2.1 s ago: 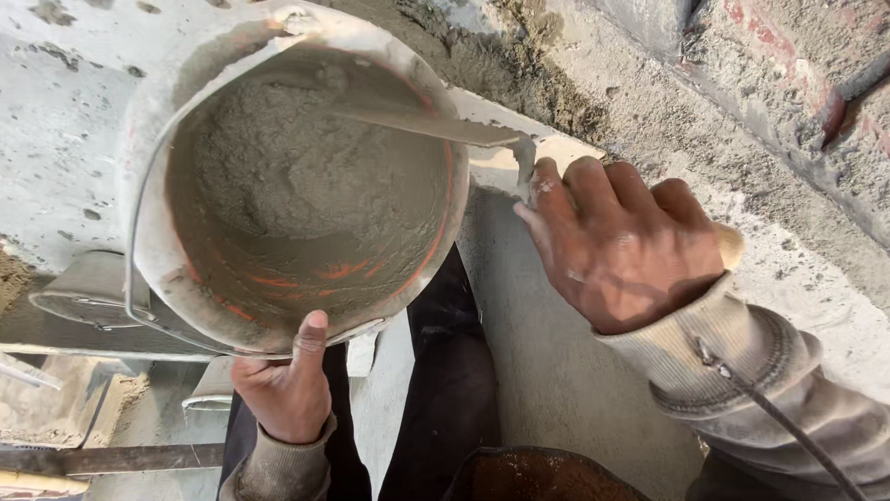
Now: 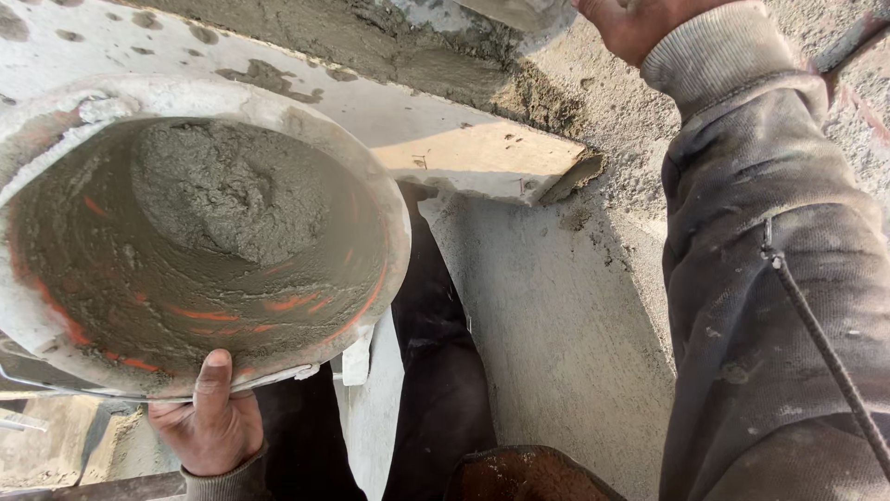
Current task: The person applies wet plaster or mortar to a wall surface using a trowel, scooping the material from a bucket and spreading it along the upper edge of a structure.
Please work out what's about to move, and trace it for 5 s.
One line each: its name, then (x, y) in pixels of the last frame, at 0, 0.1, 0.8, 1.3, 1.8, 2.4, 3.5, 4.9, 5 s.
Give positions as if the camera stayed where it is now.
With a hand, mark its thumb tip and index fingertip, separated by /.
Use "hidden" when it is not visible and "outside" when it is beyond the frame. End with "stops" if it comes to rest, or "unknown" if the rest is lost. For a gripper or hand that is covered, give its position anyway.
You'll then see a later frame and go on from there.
white and orange mortar bucket: (197, 234) (196, 240) (201, 244) (190, 250) (194, 283) (184, 294) (197, 289) (214, 298) (231, 306)
metal trowel with wooden handle: hidden (502, 43) (550, 145) (456, 64) (476, 101) (338, 55) (490, 98) (282, 303) (275, 317)
left hand: (220, 355)/(187, 330) (222, 363)/(175, 327) (226, 368)/(190, 337) (226, 363)/(201, 347) (215, 393)/(181, 362) (192, 399)/(157, 374) (203, 396)/(176, 370) (214, 439)/(177, 417) (214, 442)/(201, 424)

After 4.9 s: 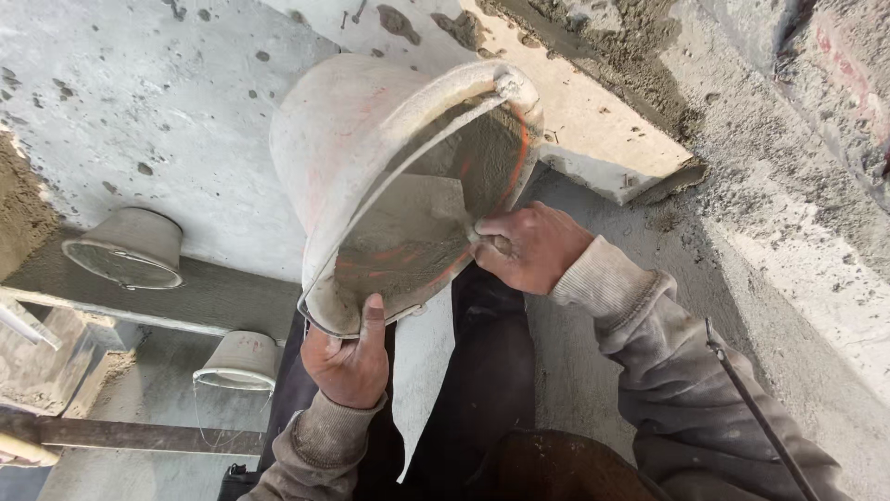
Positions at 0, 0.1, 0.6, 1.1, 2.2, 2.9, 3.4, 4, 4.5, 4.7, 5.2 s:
white and orange mortar bucket: (400, 188) (405, 201) (333, 212) (333, 187) (339, 190) (358, 194) (366, 199) (366, 199) (365, 194) (367, 191) (371, 198)
metal trowel with wooden handle: (431, 216) (421, 227) outside outside outside outside outside (536, 23) (529, 34) (587, 34) (574, 64)
left hand: (371, 308)/(345, 282) (363, 314)/(354, 298) (297, 302)/(295, 290) (269, 262)/(250, 216) (277, 255)/(269, 221) (300, 255)/(287, 212) (311, 255)/(298, 214) (312, 262)/(301, 227) (313, 256)/(304, 221) (312, 254)/(304, 217) (317, 259)/(306, 222)
right hand: (478, 243)/(483, 234) (485, 259)/(489, 262) (597, 101)/(598, 130) outside outside outside outside (592, 25)/(593, 45) (587, 45)/(589, 66) (660, 43)/(653, 64) (624, 65)/(626, 77)

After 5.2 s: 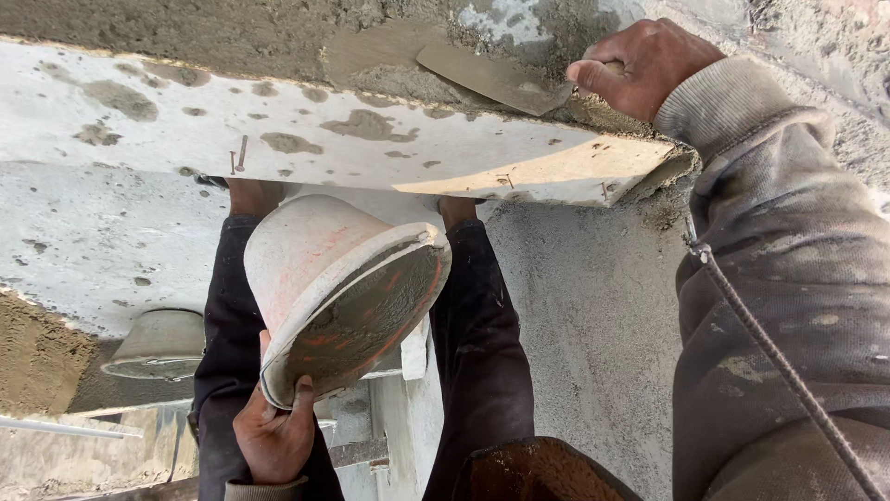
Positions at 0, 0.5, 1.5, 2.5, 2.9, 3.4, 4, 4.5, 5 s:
white and orange mortar bucket: (342, 295) (333, 301) (321, 306) (305, 293) (314, 301) stops
metal trowel with wooden handle: (512, 84) (466, 64) (393, 5) outside (418, 61) (479, 117) (468, 89) (430, 59) (401, 93)
left hand: (307, 383)/(283, 349) (300, 387)/(276, 352) (285, 393)/(264, 360) (271, 388)/(255, 360) (277, 393)/(256, 358) (280, 387)/(259, 354) (282, 388)/(259, 352) (284, 394)/(263, 358) (284, 391)/(263, 358)
right hand: (569, 74)/(577, 76) (542, 54)/(551, 75) outside/(474, 20) outside (470, 51)/(498, 74) (540, 90)/(584, 109) (533, 84)/(566, 104) (496, 32)/(538, 79) (454, 83)/(508, 108)

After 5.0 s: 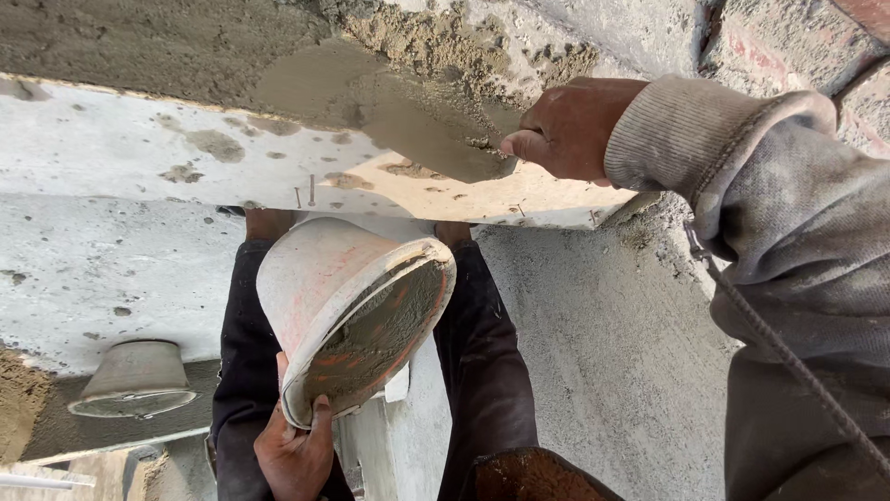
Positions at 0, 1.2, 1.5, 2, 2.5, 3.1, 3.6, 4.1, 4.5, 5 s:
white and orange mortar bucket: (352, 317) (354, 316) (346, 321) (350, 317) (348, 319) (354, 312) (352, 315) (369, 343) (362, 458) outside
metal trowel with wooden handle: (456, 145) (442, 98) (440, 137) (620, 132) (542, 175) (415, 3) (424, 42) (522, 267) (436, 376) (422, 484)
left hand: (324, 402)/(303, 372) (321, 400)/(299, 368) (318, 403)/(300, 373) (321, 408)/(299, 375) (319, 402)/(299, 372) (323, 400)/(305, 371) (318, 402)/(297, 373) (333, 431)/(326, 407) outside outside
right hand: (507, 142)/(537, 159) (488, 94)/(522, 127) (492, 123)/(516, 141) (569, 119)/(600, 148) (619, 166)/(642, 182) outside (463, 53)/(483, 43) (585, 354)/(591, 323) (458, 432)/(477, 394) outside

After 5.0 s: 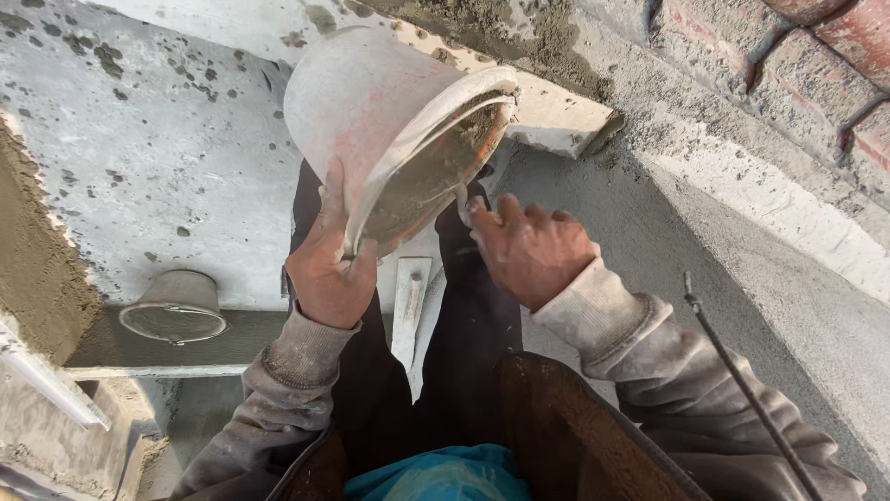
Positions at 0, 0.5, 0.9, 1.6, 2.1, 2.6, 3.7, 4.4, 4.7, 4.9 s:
white and orange mortar bucket: (398, 139) (425, 101) (439, 119) (433, 101) (450, 138) (435, 101) (419, 113) (451, 102) (434, 90) (436, 74)
metal trowel with wooden handle: (442, 174) (456, 165) (471, 197) (444, 157) (445, 185) (470, 156) (475, 147) (494, 122) (476, 117) (494, 89)
left hand: (360, 243)/(340, 184) (382, 227)/(373, 179) (386, 233)/(382, 208) (379, 216)/(361, 168) (371, 213)/(378, 161) (387, 216)/(381, 193) (364, 204)/(354, 166) (384, 200)/(374, 151) (380, 193)/(375, 147) (388, 182)/(383, 140)
right hand: (486, 240)/(489, 207) (463, 203)/(484, 178) (453, 239)/(474, 216) (462, 225)/(473, 229) (508, 241)/(509, 214) (496, 182)/(487, 215) (494, 224)/(518, 231) (524, 204)/(551, 199) (508, 168)/(524, 154) (523, 159)/(540, 157)

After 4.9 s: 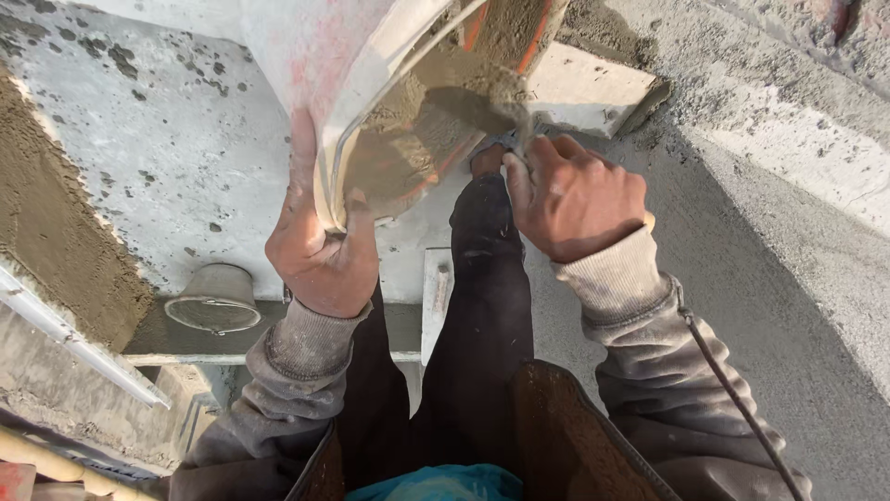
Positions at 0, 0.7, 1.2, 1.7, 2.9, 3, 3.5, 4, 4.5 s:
white and orange mortar bucket: (400, 81) (324, 145) (324, 171) (348, 120) (267, 191) (265, 178) (246, 191) (228, 169) (239, 174)
metal trowel with wooden handle: (476, 92) (592, 6) outside (428, 81) outside outside (535, 49) (502, 72) (477, 87)
left hand: (354, 207)/(343, 161) (315, 251)/(303, 228) (314, 256)/(300, 237) (339, 231)/(323, 213) (271, 269)/(257, 250) (269, 272)/(255, 253) (251, 280)/(232, 259) (215, 237)/(202, 219) (246, 234)/(229, 221)
right hand: (514, 172)/(539, 168) (643, 61)/(648, 88) (587, 43)/(607, 30) (488, 139)/(507, 122) (542, 38)/(568, 25) (556, 18)/(583, 25) (515, 118)/(520, 128) (471, 130)/(475, 144) (461, 141)/(477, 142)

